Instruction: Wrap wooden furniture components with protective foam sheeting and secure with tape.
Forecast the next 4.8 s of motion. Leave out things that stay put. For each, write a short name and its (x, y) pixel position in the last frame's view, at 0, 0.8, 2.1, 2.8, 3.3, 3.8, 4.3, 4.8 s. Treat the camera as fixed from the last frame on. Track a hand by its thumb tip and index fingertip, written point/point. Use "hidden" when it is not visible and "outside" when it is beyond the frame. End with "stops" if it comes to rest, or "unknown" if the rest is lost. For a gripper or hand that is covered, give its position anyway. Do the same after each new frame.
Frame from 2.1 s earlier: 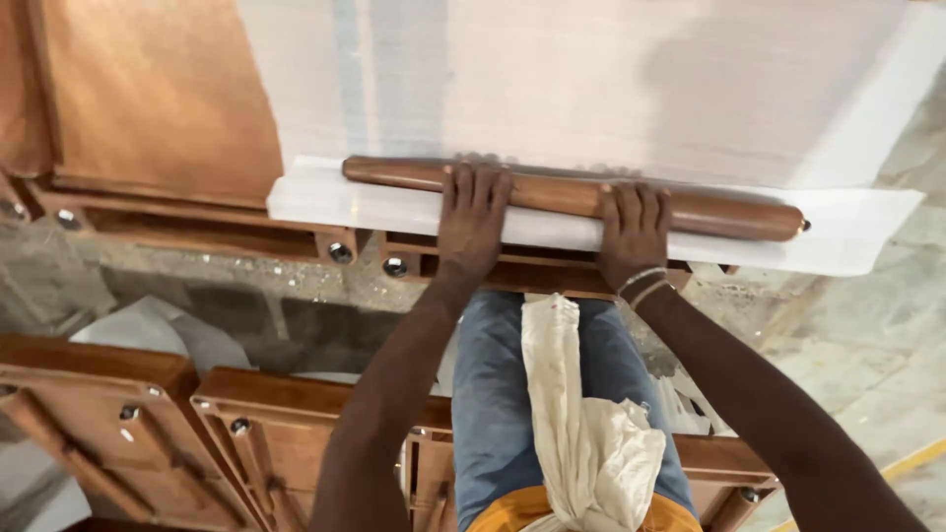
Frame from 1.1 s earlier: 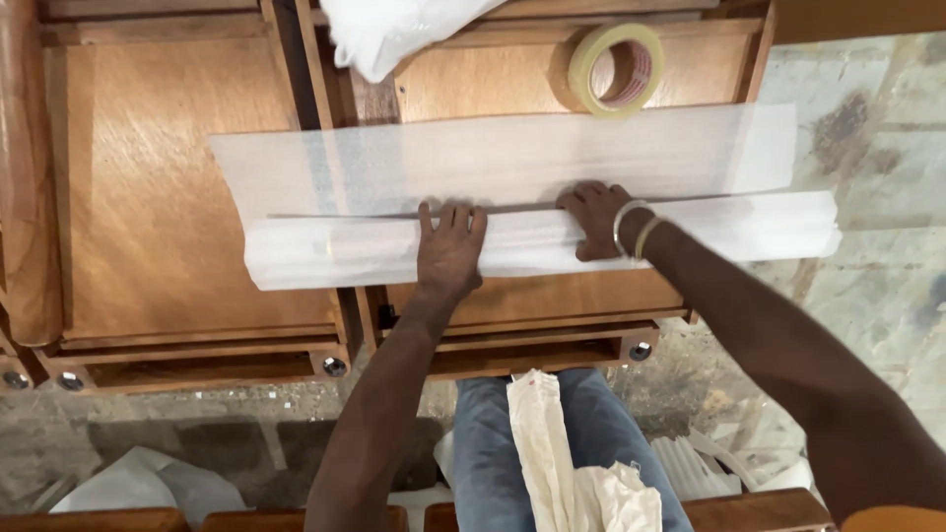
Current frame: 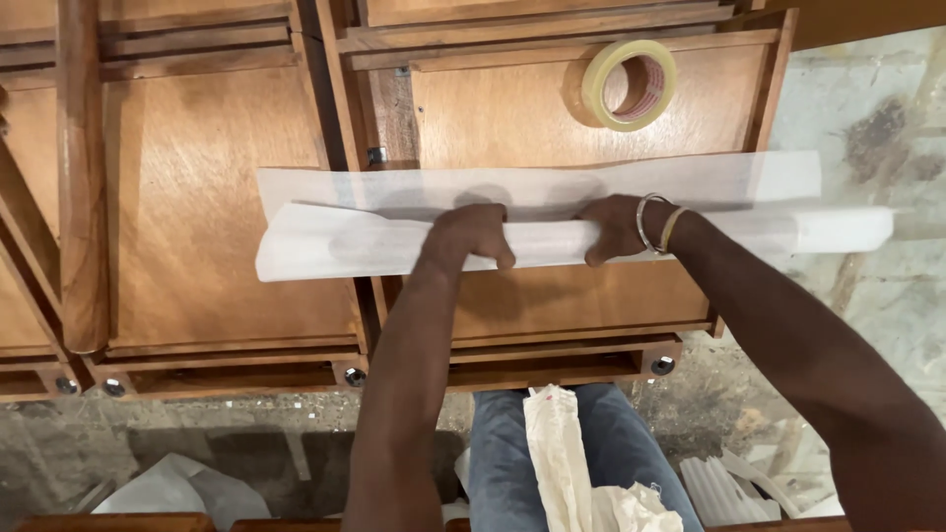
tapered wooden furniture leg: (554, 239) (562, 221) (567, 225) (558, 230) (557, 228) (574, 216) (583, 221) (584, 226)
white foam sheet: (559, 222) (569, 220) (572, 227) (558, 230) (557, 230) (580, 213) (589, 220) (592, 227)
roll of clear packing tape: (630, 84) (630, 84) (625, 68) (589, 211) (591, 210) (577, 244) (580, 260) (572, 308)
left hand: (498, 268)/(495, 222) (520, 272)/(510, 190) (536, 271)/(530, 208) (558, 186)/(540, 158) (594, 165)/(591, 165) (562, 188)/(541, 183) (526, 258)/(559, 186) (524, 266)/(551, 192)
right hand: (595, 266)/(570, 228) (569, 186)/(569, 156) (591, 92)/(598, 67) (611, 181)/(606, 176) (612, 165)/(617, 150) (572, 228)/(576, 211) (572, 256)/(579, 235) (567, 290)/(560, 284)

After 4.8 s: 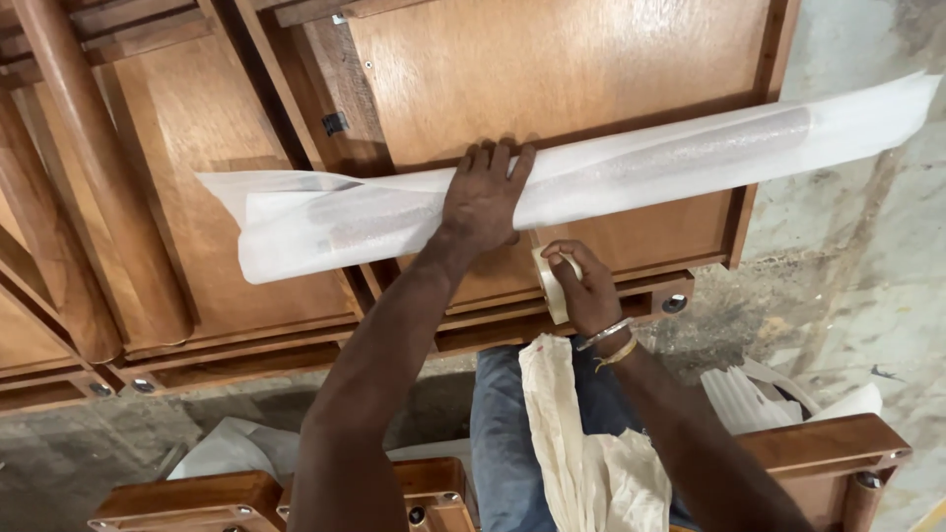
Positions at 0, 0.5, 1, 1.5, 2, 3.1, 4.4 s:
tapered wooden furniture leg: (565, 183) (572, 173) (587, 177) (594, 214) (588, 248) (576, 241) (583, 238)
white foam sheet: (573, 183) (584, 172) (606, 174) (609, 208) (595, 245) (583, 241) (594, 235)
roll of clear packing tape: (556, 284) (551, 257) (553, 265) (571, 271) (519, 187) (545, 182) (574, 314)
left hand: (507, 231)/(525, 145) (520, 245)/(532, 140) (510, 211)/(537, 144) (554, 282)/(546, 170) (554, 327)/(543, 210) (531, 257)/(551, 219) (534, 270)/(538, 219)
right hand: (554, 257)/(546, 250) (546, 250)/(567, 237) (544, 248)/(563, 226) (559, 260)/(565, 231) (541, 251)/(537, 228) (533, 149)/(527, 123) (560, 276)/(557, 277)

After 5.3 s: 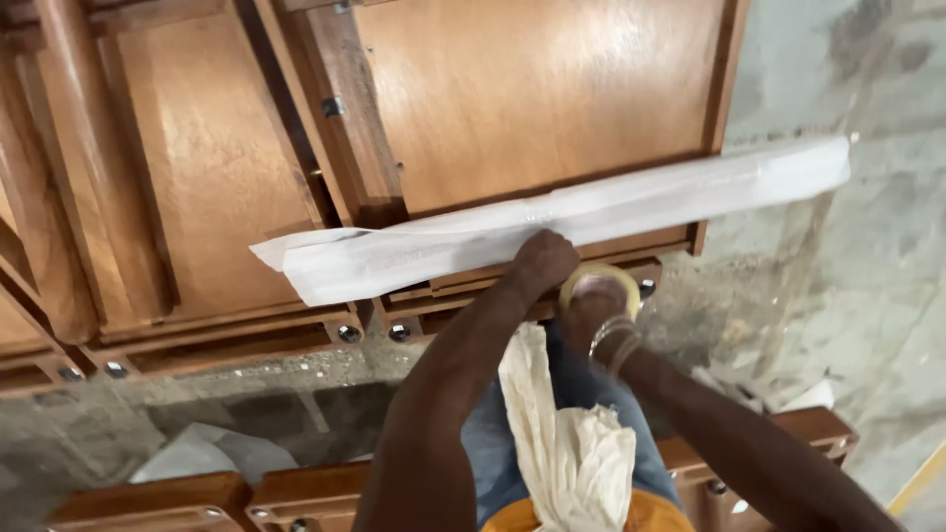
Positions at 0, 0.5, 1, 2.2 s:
tapered wooden furniture leg: (554, 222) (535, 215) (485, 229) (406, 256)
white foam sheet: (562, 219) (542, 213) (492, 228) (410, 251)
roll of clear packing tape: (600, 296) (550, 143) (434, 175) (386, 188)
left hand: (559, 261)/(555, 261) (560, 261)/(562, 251) (371, 280)/(396, 272) (340, 280)/(329, 259)
right hand: (559, 319)/(562, 310) (540, 175)/(522, 140) (432, 183)/(427, 132) (336, 297)/(317, 283)

